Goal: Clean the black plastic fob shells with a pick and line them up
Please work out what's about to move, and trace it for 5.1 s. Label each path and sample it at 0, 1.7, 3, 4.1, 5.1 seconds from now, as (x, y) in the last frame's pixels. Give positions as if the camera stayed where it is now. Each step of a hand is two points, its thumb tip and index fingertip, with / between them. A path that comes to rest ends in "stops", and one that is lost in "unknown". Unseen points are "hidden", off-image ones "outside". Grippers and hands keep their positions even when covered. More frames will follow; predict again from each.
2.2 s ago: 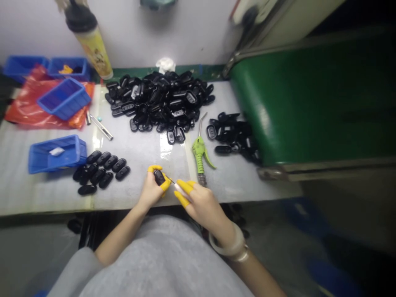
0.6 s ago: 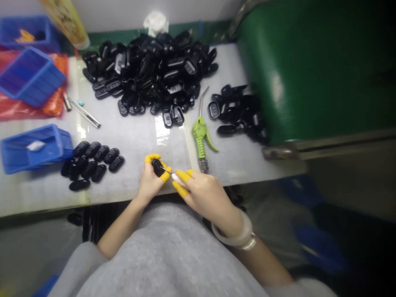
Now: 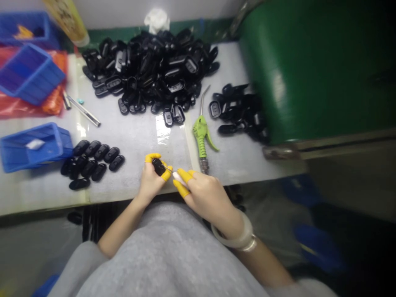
white-handled metal pick: (177, 177) (394, 65) (186, 179) stops
black plastic fob shell: (158, 167) hidden (104, 179) stops
right hand: (178, 178)/(179, 177) (384, 64)/outside (189, 181)/(189, 179) (187, 184)/(190, 188) (189, 182)/(189, 186)

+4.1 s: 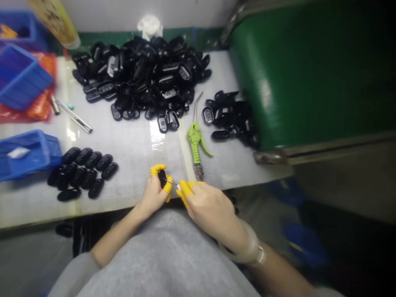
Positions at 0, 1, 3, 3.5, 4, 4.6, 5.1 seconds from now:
white-handled metal pick: (178, 186) (179, 187) (179, 184) (178, 186) (189, 185) (180, 187) (179, 188)
right hand: (182, 192)/(185, 196) (184, 190)/(184, 194) (181, 188)/(186, 191) (185, 189)/(181, 189) (188, 186)/(188, 186) (183, 192)/(186, 190) (183, 191)/(186, 192)

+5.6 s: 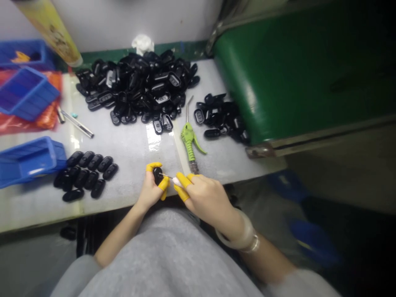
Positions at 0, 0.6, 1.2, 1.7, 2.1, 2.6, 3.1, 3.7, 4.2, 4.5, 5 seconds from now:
white-handled metal pick: (176, 181) (177, 180) (182, 177) (185, 167) (283, 126) (348, 57) (180, 184) (174, 180) stops
black plastic fob shell: (158, 175) (159, 175) (125, 182) (79, 165) (81, 167) stops
black plastic fob shell: hidden hidden hidden hidden (383, 65) (249, 131) (165, 173) (155, 173) stops
left hand: (169, 177)/(161, 167) (170, 176)/(161, 167) (134, 182)/(132, 172) (85, 161)/(83, 156) (82, 165)/(80, 154) (135, 172)/(138, 163) (171, 176)/(163, 157) (166, 175)/(158, 165) stops
right hand: (180, 183)/(183, 185) (179, 181)/(181, 181) (182, 180)/(181, 172) (186, 168)/(183, 163) (277, 120)/(276, 131) (324, 69)/(340, 65) (173, 183)/(172, 170) (177, 184)/(174, 178) (177, 181)/(176, 181) (178, 184)/(177, 184) (177, 182)/(175, 185)

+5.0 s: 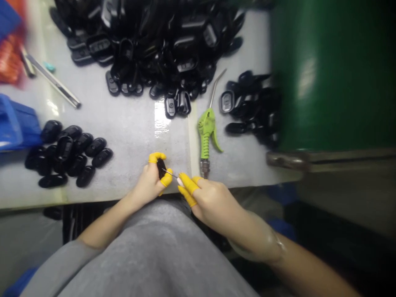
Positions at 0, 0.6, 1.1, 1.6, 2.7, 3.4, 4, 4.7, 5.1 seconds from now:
white-handled metal pick: (180, 181) (181, 182) (183, 181) (178, 182) (185, 174) (243, 132) (202, 171) (184, 184) (181, 182)
black plastic fob shell: (161, 168) (161, 168) (162, 169) (161, 167) (120, 156) (97, 158) (81, 159) stops
black plastic fob shell: (236, 129) (236, 129) (236, 129) (236, 129) (236, 129) (234, 127) (171, 171) (163, 167) (162, 166)
left hand: (170, 171)/(165, 160) (172, 172)/(166, 158) (171, 171)/(166, 160) (170, 170)/(165, 158) (126, 165)/(112, 143) (82, 157)/(61, 141) (184, 180)/(176, 152) (174, 173)/(167, 156) (172, 171)/(166, 156)
right hand: (185, 186)/(180, 185) (186, 187)/(182, 182) (183, 187)/(184, 188) (182, 189)/(180, 177) (187, 179)/(188, 171) (243, 132)/(240, 131) (190, 174)/(184, 162) (194, 194)/(185, 183) (190, 191)/(184, 186)

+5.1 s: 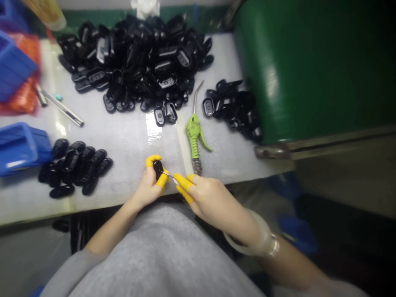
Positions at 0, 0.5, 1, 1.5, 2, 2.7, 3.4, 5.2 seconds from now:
white-handled metal pick: (176, 181) (176, 180) (175, 180) (177, 182) (181, 169) (185, 175) (210, 106) (177, 185)
black plastic fob shell: (158, 169) (158, 168) (158, 168) (156, 167) (152, 168) (52, 173) hidden (52, 161)
black plastic fob shell: (209, 106) (209, 106) (209, 106) (209, 106) (209, 106) (209, 106) (207, 103) (156, 172)
left hand: (167, 172)/(161, 160) (166, 171)/(161, 160) (167, 171)/(161, 159) (168, 171)/(158, 158) (161, 170)/(152, 153) (65, 166)/(50, 161) (86, 167)/(71, 156) (166, 175)/(159, 163)
right hand: (184, 188)/(179, 185) (179, 185)/(181, 191) (179, 185)/(177, 192) (183, 191)/(178, 182) (182, 171)/(181, 173) (188, 173)/(185, 175) (212, 111)/(215, 110) (182, 190)/(177, 185)

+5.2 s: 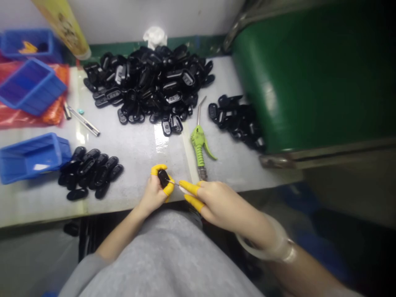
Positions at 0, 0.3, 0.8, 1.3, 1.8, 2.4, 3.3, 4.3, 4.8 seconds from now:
white-handled metal pick: (184, 191) (182, 189) (182, 191) (182, 189) (178, 190) (181, 191) (178, 190) (198, 172) (248, 123)
black plastic fob shell: (163, 178) (163, 178) (165, 178) (163, 177) (162, 177) (163, 177) (162, 177) (83, 175) hidden
left hand: (173, 181)/(166, 170) (172, 181)/(166, 170) (173, 181)/(166, 170) (173, 182)/(165, 170) (173, 180)/(163, 169) (174, 180)/(164, 169) (172, 180)/(163, 170) (91, 174)/(82, 165) (94, 171)/(76, 158)
right hand: (189, 195)/(184, 191) (186, 194)/(185, 195) (184, 195)/(180, 197) (182, 193)/(174, 196) (186, 198)/(182, 193) (185, 198)/(185, 196) (186, 196)/(181, 192) (198, 179)/(194, 166) (240, 124)/(244, 128)

